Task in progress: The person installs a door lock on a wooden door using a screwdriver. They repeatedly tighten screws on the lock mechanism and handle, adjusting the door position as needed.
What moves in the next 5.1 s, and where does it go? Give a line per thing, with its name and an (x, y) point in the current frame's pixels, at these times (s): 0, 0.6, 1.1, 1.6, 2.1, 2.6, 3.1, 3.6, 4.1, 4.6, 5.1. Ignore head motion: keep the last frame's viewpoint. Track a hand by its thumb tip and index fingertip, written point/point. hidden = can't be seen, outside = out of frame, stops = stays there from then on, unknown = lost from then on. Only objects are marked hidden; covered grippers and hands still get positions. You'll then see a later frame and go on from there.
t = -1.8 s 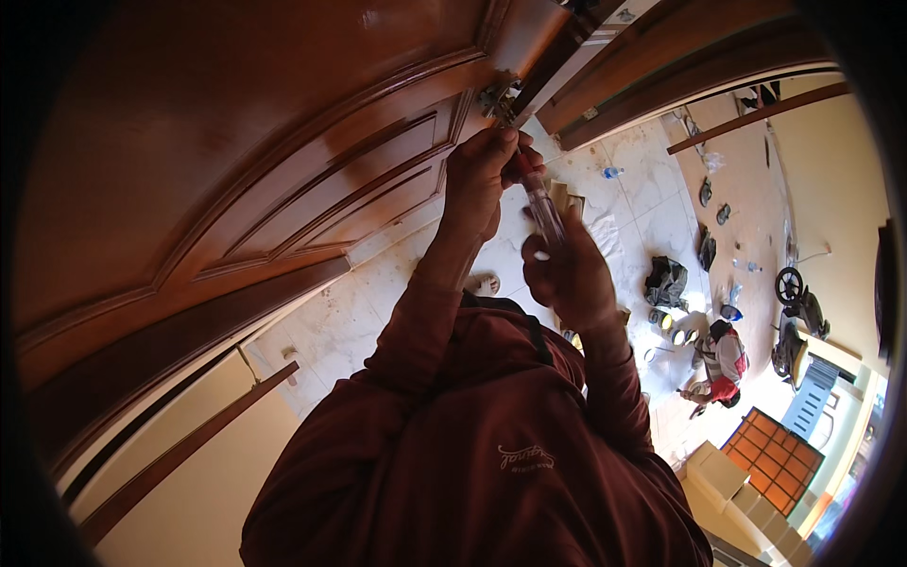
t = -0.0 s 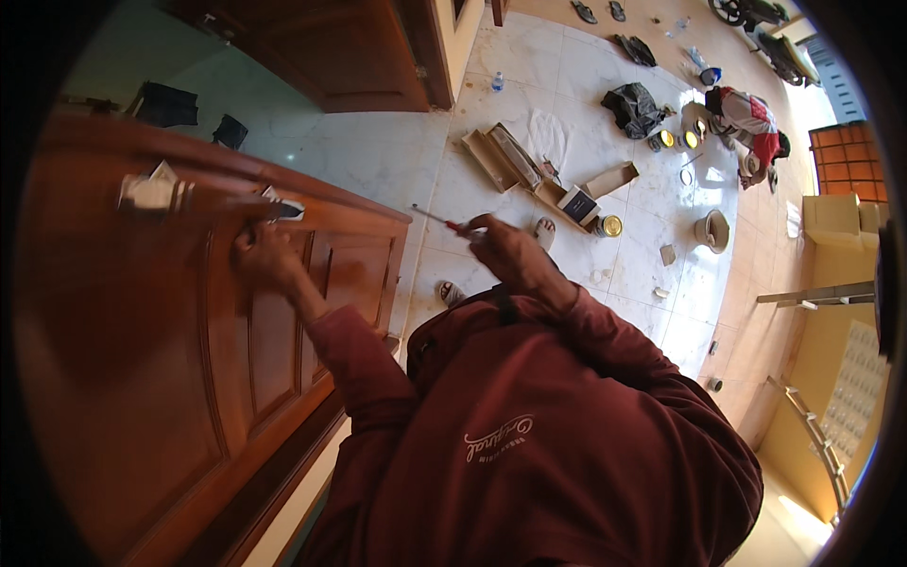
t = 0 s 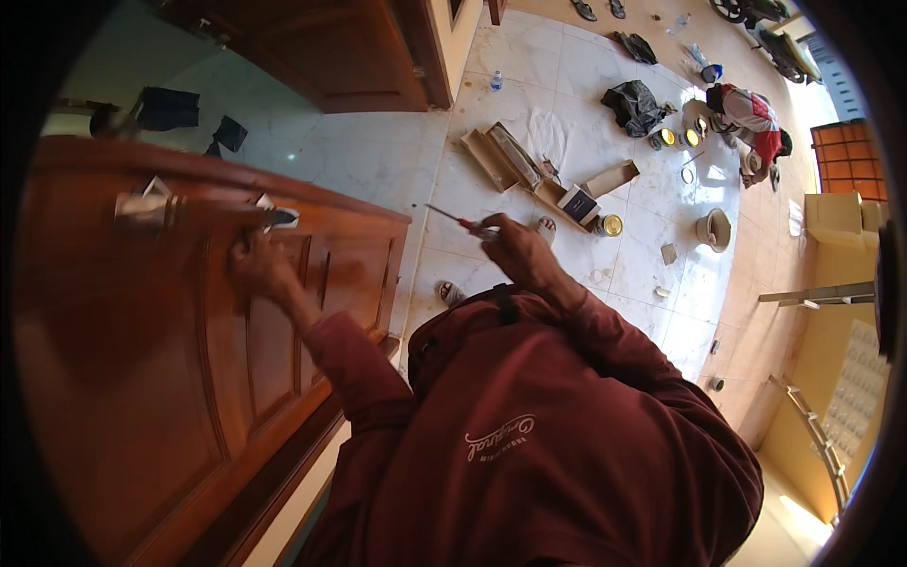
screwdriver with red and clear handle: (468, 225) (586, 143) (565, 120) (560, 162) (505, 178) (491, 181) (525, 171) (524, 174) (466, 206) (351, 271) (344, 260)
glossy wooden door with long pull handle: (220, 323) (214, 352) (206, 378) (287, 332) (219, 343) stops
left hand: (256, 232)/(252, 236) (230, 261)/(237, 262) (235, 269)/(244, 272) (228, 312)/(231, 321) (428, 262)/(427, 264) (471, 203)/(470, 206) (498, 171)/(496, 175) (489, 177)/(494, 181) (373, 257)/(379, 254) (281, 272)/(288, 262) (278, 265)/(284, 256)
right hand: (489, 247)/(486, 227) (599, 152)/(597, 154) (578, 119)/(573, 130) (557, 169)/(561, 166) (503, 178)/(503, 180) (491, 181)/(492, 181) (514, 176)/(515, 179) (513, 167)/(514, 168) (489, 219)/(478, 207) (394, 282)/(379, 257) (385, 272)/(370, 247)

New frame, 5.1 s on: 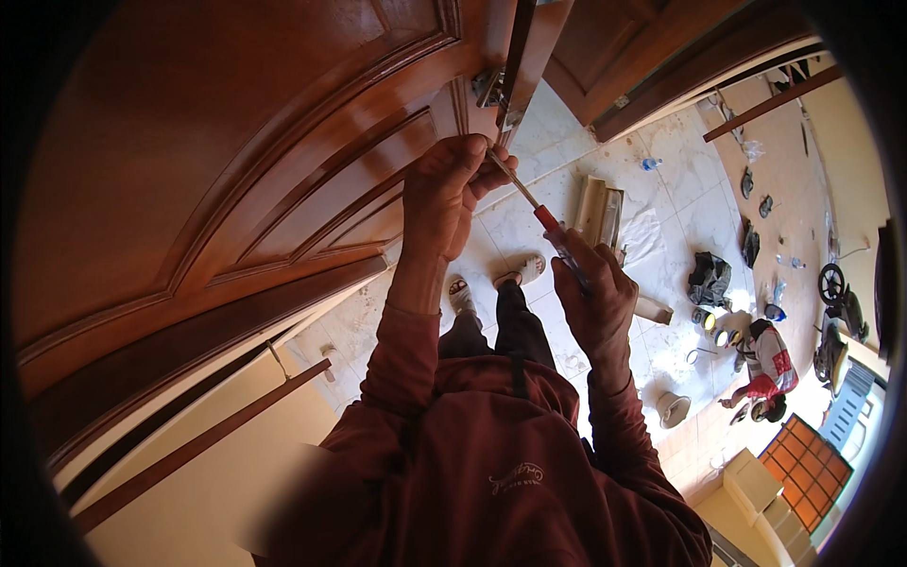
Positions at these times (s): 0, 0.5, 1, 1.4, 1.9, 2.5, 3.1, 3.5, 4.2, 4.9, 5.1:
screwdriver with red and clear handle: (546, 218) (528, 188) (527, 170) (526, 166) (524, 156) (523, 158) (531, 164) stops
small metal screw: (486, 146) (484, 111) (488, 98) hidden hidden hidden hidden hidden hidden hidden hidden
left hand: (476, 145)/(486, 142) (477, 110)/(482, 111) (482, 94)/(479, 104) (489, 88)/(481, 100) (486, 86)/(483, 97) (494, 108)/(513, 118) (503, 112)/(528, 122) (505, 106)/(527, 120) (509, 114)/(526, 120) stops
right hand: (560, 264)/(575, 233) (541, 237)/(552, 208) (537, 217)/(551, 189) (533, 214)/(550, 186) (533, 208)/(548, 180) (536, 207)/(538, 187) (534, 207)/(553, 176) (537, 204)/(547, 169) (554, 198)/(543, 188) (556, 196)/(553, 181) (571, 188)/(546, 181)

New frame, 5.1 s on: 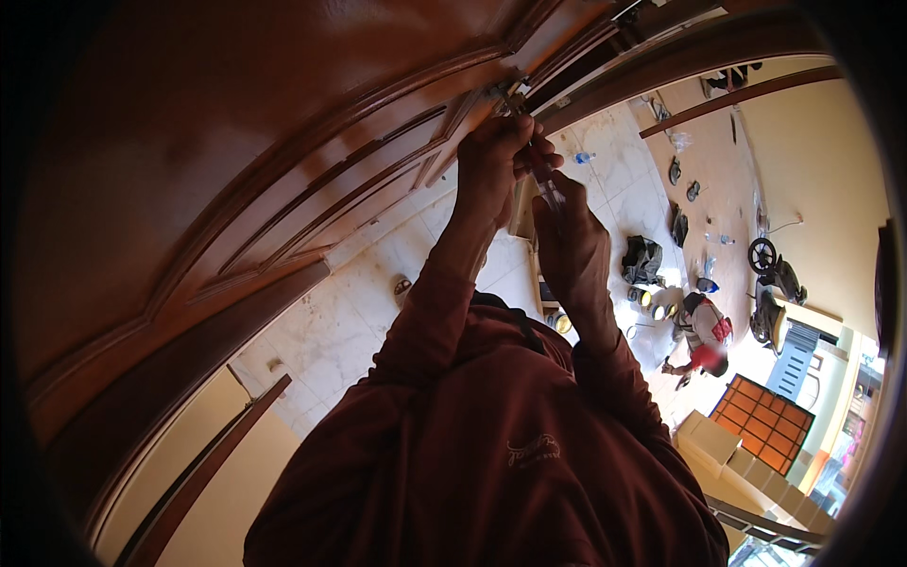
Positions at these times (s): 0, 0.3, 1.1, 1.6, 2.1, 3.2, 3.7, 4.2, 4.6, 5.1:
screwdriver with red and clear handle: (539, 164) (536, 164) (532, 170) (531, 166) (530, 162) (536, 159) (528, 161) (529, 154) (541, 148) (545, 146)
right hand: (574, 188)/(549, 181) (554, 203)/(552, 176) (554, 199)/(547, 183) (543, 204)/(538, 184) (545, 199)/(546, 180) (539, 194)/(546, 167) (553, 192)/(537, 186) (533, 199)/(541, 162) (586, 171)/(558, 167) (577, 169)/(562, 161)

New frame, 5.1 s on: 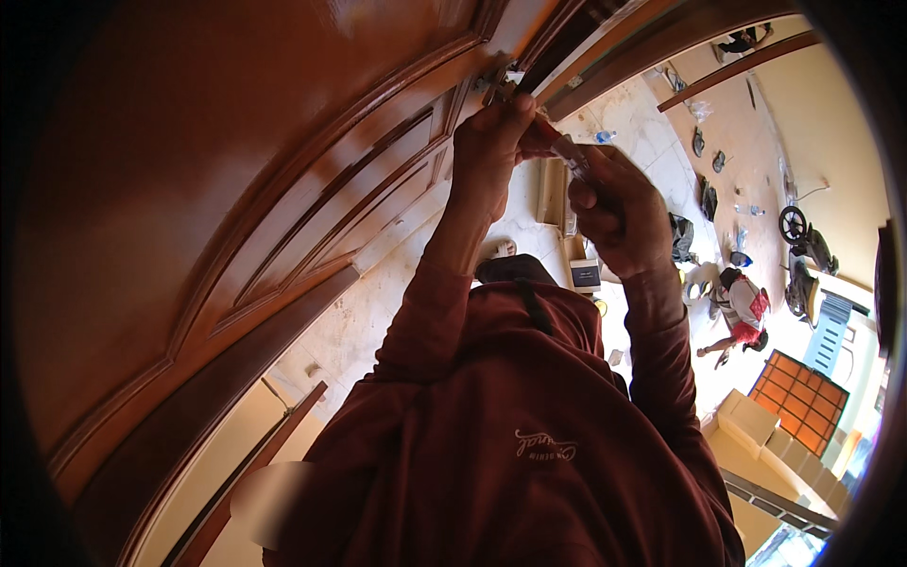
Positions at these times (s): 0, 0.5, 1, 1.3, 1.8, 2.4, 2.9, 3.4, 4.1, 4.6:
left hand: (527, 100)/(542, 116) (512, 104)/(540, 122) (520, 101)/(536, 120) (514, 104)/(531, 125) (519, 94)/(531, 119) (514, 125)/(506, 118) stops
right hand: (588, 161)/(571, 153) (553, 193)/(559, 157) (584, 170)/(567, 163) (549, 190)/(554, 158) (590, 160)/(561, 151) (565, 184)/(551, 150) (563, 175)/(553, 141) (553, 187)/(545, 147) (548, 189)/(542, 154) (549, 179)/(547, 145)

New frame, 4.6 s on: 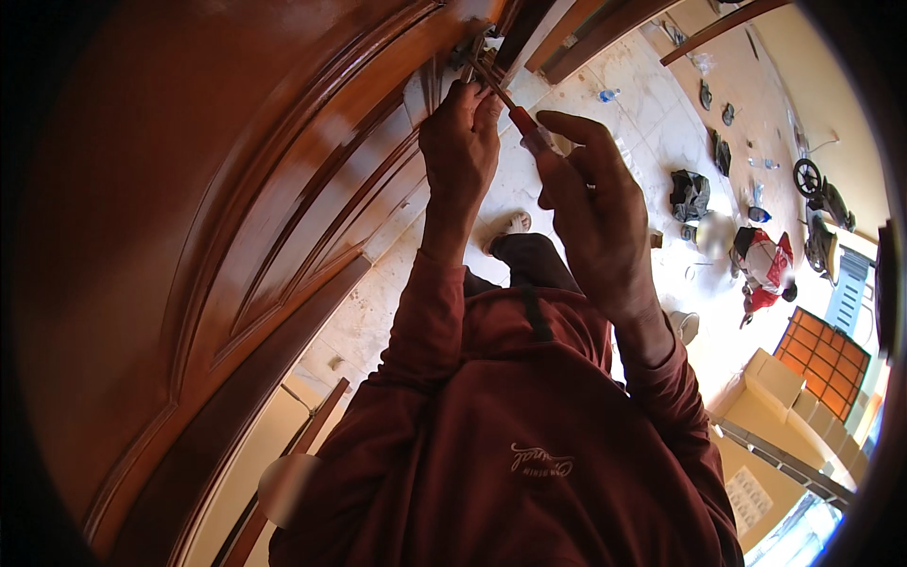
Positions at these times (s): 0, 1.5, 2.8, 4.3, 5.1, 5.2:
screwdriver with red and clear handle: (523, 122) (596, 310) (557, 161) (531, 170) (571, 201) (572, 202)
left hand: (499, 97)/(490, 94) (476, 309)/(461, 302) (482, 236)/(471, 236) (482, 165)/(484, 161) (534, 184)/(542, 179) (536, 185)/(545, 180)
right hand: (543, 169)/(537, 128) (593, 312)/(589, 311) (556, 161)/(559, 161) (530, 178)/(530, 174) (573, 209)/(581, 199) (575, 210)/(583, 200)

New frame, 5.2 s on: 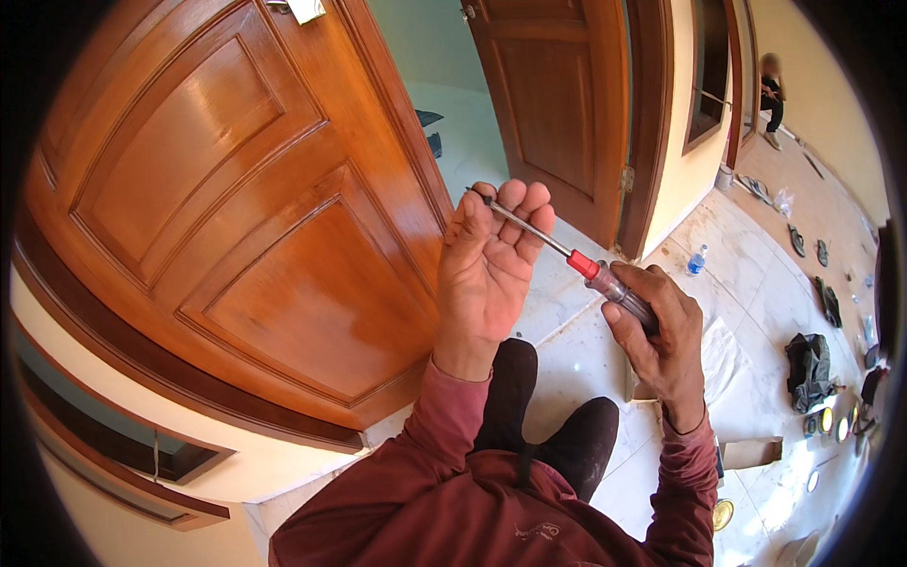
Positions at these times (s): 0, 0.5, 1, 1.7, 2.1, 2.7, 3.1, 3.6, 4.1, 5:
screwdriver with red and clear handle: (582, 265) (558, 261) (407, 14) (265, 5) (267, 1) outside outside outside outside outside
small metal screw: (478, 194) (443, 179) (321, 17) (259, 27) (270, 16) (279, 14) stops
left hand: (464, 203)/(484, 192) (436, 191)/(456, 182) (322, 31)/(347, 5) (282, 22)/outside (300, 18)/outside (302, 19)/outside (269, 1)/outside outside (270, 3)/outside (270, 9)/outside
right hand: (609, 311)/(621, 272) (592, 309)/(604, 268) (479, 60)/(451, 4) outside outside outside outside outside outside outside

